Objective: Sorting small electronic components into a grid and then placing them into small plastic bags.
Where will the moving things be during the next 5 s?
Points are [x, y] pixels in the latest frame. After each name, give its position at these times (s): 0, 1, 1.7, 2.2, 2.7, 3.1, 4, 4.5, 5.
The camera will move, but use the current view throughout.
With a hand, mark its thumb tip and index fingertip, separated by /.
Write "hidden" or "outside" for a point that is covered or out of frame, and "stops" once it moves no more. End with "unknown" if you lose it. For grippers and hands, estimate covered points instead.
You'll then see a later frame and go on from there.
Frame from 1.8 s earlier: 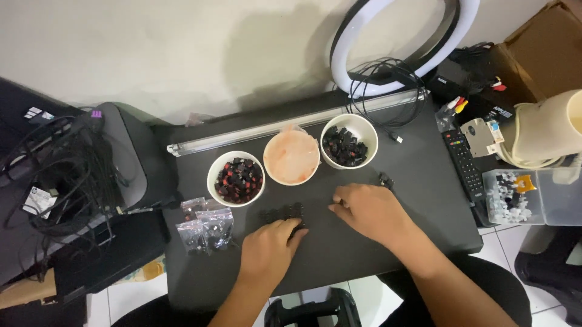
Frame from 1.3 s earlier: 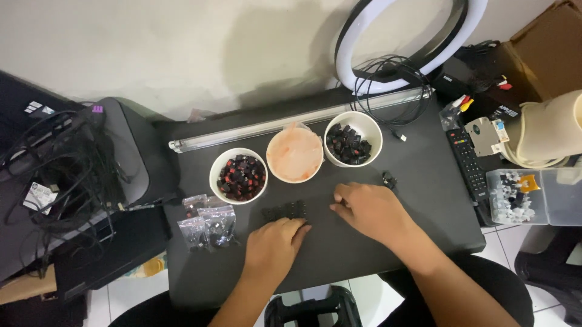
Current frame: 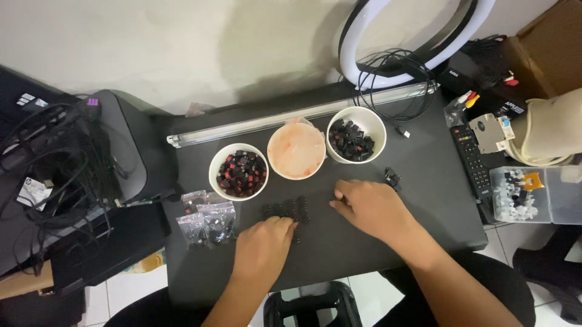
small black switch: hidden hidden hidden [400, 182] [380, 190] [361, 194] [360, 207] [307, 226] [306, 235]
left hand: [292, 227]/[285, 237] [272, 236]/[284, 239] [344, 218]/[343, 212] [352, 223]/[348, 217] [352, 223]/[348, 219] [342, 217]/[339, 213] [358, 212]/[356, 206] [308, 233]/[303, 224] [309, 240]/[306, 232]
right hand: [335, 201]/[345, 201] [333, 202]/[344, 201] [374, 187]/[373, 187] [405, 189]/[403, 184] [383, 198]/[383, 187] [362, 197]/[359, 200] [371, 180]/[384, 200] [362, 184]/[371, 193] [351, 189]/[372, 202]

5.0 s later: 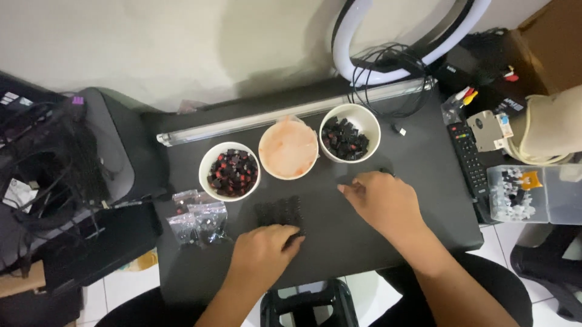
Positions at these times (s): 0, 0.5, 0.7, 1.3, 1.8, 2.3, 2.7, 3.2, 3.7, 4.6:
small black switch: [385, 182] [385, 182] [385, 182] [385, 182] [385, 182] [386, 181] [351, 211] [351, 213] [329, 237] [302, 241]
left hand: [300, 241]/[297, 233] [298, 238]/[295, 231] [298, 237]/[295, 235] [303, 239]/[294, 237] [350, 225]/[343, 228] [346, 233]/[340, 229] [341, 228]/[336, 222] [345, 224]/[343, 218] [334, 243]/[328, 239] [308, 247]/[303, 240]
right hand: [342, 189]/[363, 203] [341, 189]/[355, 196] [341, 190]/[355, 198] [339, 191]/[353, 199] [399, 176]/[396, 183] [391, 191]/[398, 192] [362, 207]/[354, 210] [365, 207]/[358, 214] [359, 206]/[362, 209] [340, 202]/[356, 208]

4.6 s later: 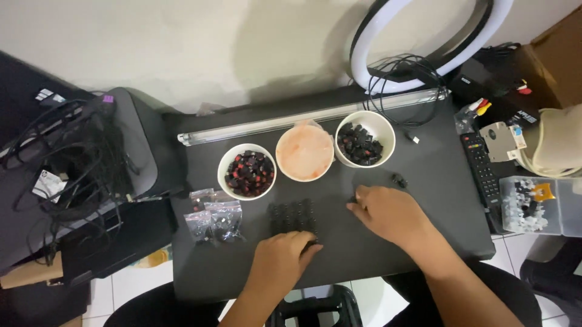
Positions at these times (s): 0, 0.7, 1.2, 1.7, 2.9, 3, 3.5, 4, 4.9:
small black switch: [397, 177] [397, 177] [397, 177] [376, 184] [328, 199] [326, 200] [324, 199] stops
small black switch: [403, 183] [403, 183] [403, 183] [403, 183] [403, 183] [403, 183] [403, 183] [391, 193] [368, 200]
left hand: [320, 247]/[315, 241] [318, 246]/[314, 245] [330, 252]/[323, 251] [353, 236]/[350, 234] [329, 229]/[322, 235] [324, 233]/[319, 235] [316, 233]/[312, 235] [328, 235]/[319, 241] [325, 251]/[314, 221]
right hand: [352, 204]/[369, 211] [349, 203]/[369, 210] [396, 187]/[412, 179] [375, 194]/[389, 187] [333, 204]/[330, 198] [329, 206]/[327, 197] [329, 209]/[327, 194] [391, 205]/[389, 184] [371, 209]/[371, 199]

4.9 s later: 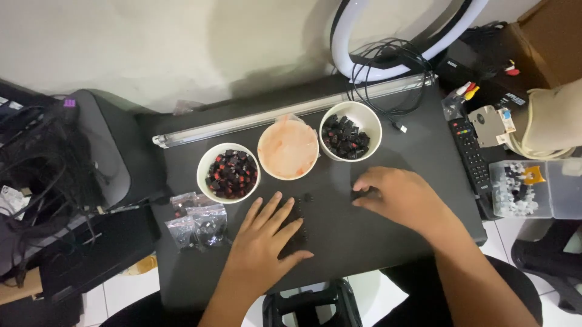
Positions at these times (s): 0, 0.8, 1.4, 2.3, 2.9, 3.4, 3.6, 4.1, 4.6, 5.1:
small black switch: [356, 194] [315, 210] [311, 211] stops
small black switch: hidden hidden hidden hidden [344, 143] [311, 201] [304, 211] [299, 225] [313, 224] [314, 223]
left hand: [313, 252]/[300, 221] [303, 262]/[285, 198] [297, 262]/[284, 197] [302, 236]/[301, 224] [303, 233]/[302, 226] [304, 227]/[293, 214] [306, 231]/[295, 218] [302, 229]/[295, 225] [313, 229]/[314, 219] [316, 227]/[314, 218]
right hand: [360, 204]/[360, 194] [320, 215]/[317, 208] [317, 216]/[315, 209] [352, 145]/[359, 140] [346, 150]/[340, 136] [317, 203]/[310, 198] [309, 211]/[304, 202] [313, 200]/[302, 199] [328, 185]/[323, 183] [327, 187]/[322, 186]

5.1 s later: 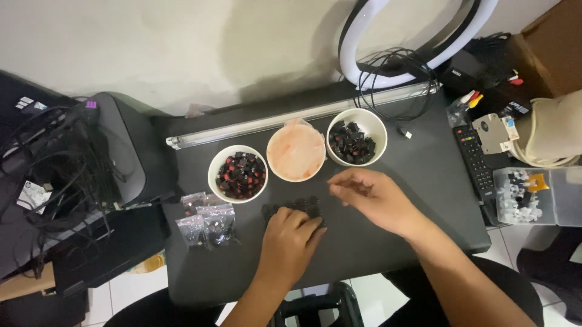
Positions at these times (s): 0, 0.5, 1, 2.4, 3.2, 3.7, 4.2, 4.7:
small black switch: hidden hidden hidden hidden hidden [355, 165] [332, 216] [324, 230]
left hand: [321, 228]/[320, 220] [323, 225]/[317, 225] [314, 223]/[311, 222] [303, 226]/[303, 224] [312, 226]/[311, 221] [316, 229]/[316, 222] [308, 225]/[306, 218] [306, 223]/[303, 221]
right hand: [333, 190]/[329, 189] [331, 193]/[325, 191] [333, 199]/[330, 200] [321, 222]/[325, 222] [358, 164]/[361, 155] [356, 172]/[360, 160] [329, 229]/[326, 207] [327, 241]/[325, 226]

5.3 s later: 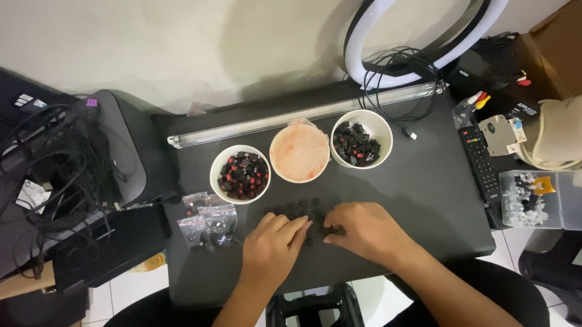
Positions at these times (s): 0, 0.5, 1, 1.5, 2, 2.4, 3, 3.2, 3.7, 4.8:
small black switch: hidden hidden hidden hidden [353, 151] [357, 148] [325, 244] [326, 242] [330, 241] [324, 239]
right hand: [328, 241]/[328, 227] [327, 241]/[327, 227] [323, 212]/[334, 218] [352, 150]/[354, 161] [358, 150]/[359, 159] [363, 151]/[363, 158] [340, 245]/[347, 245] [341, 239]/[346, 243] [337, 244]/[346, 243] [326, 234]/[330, 236]

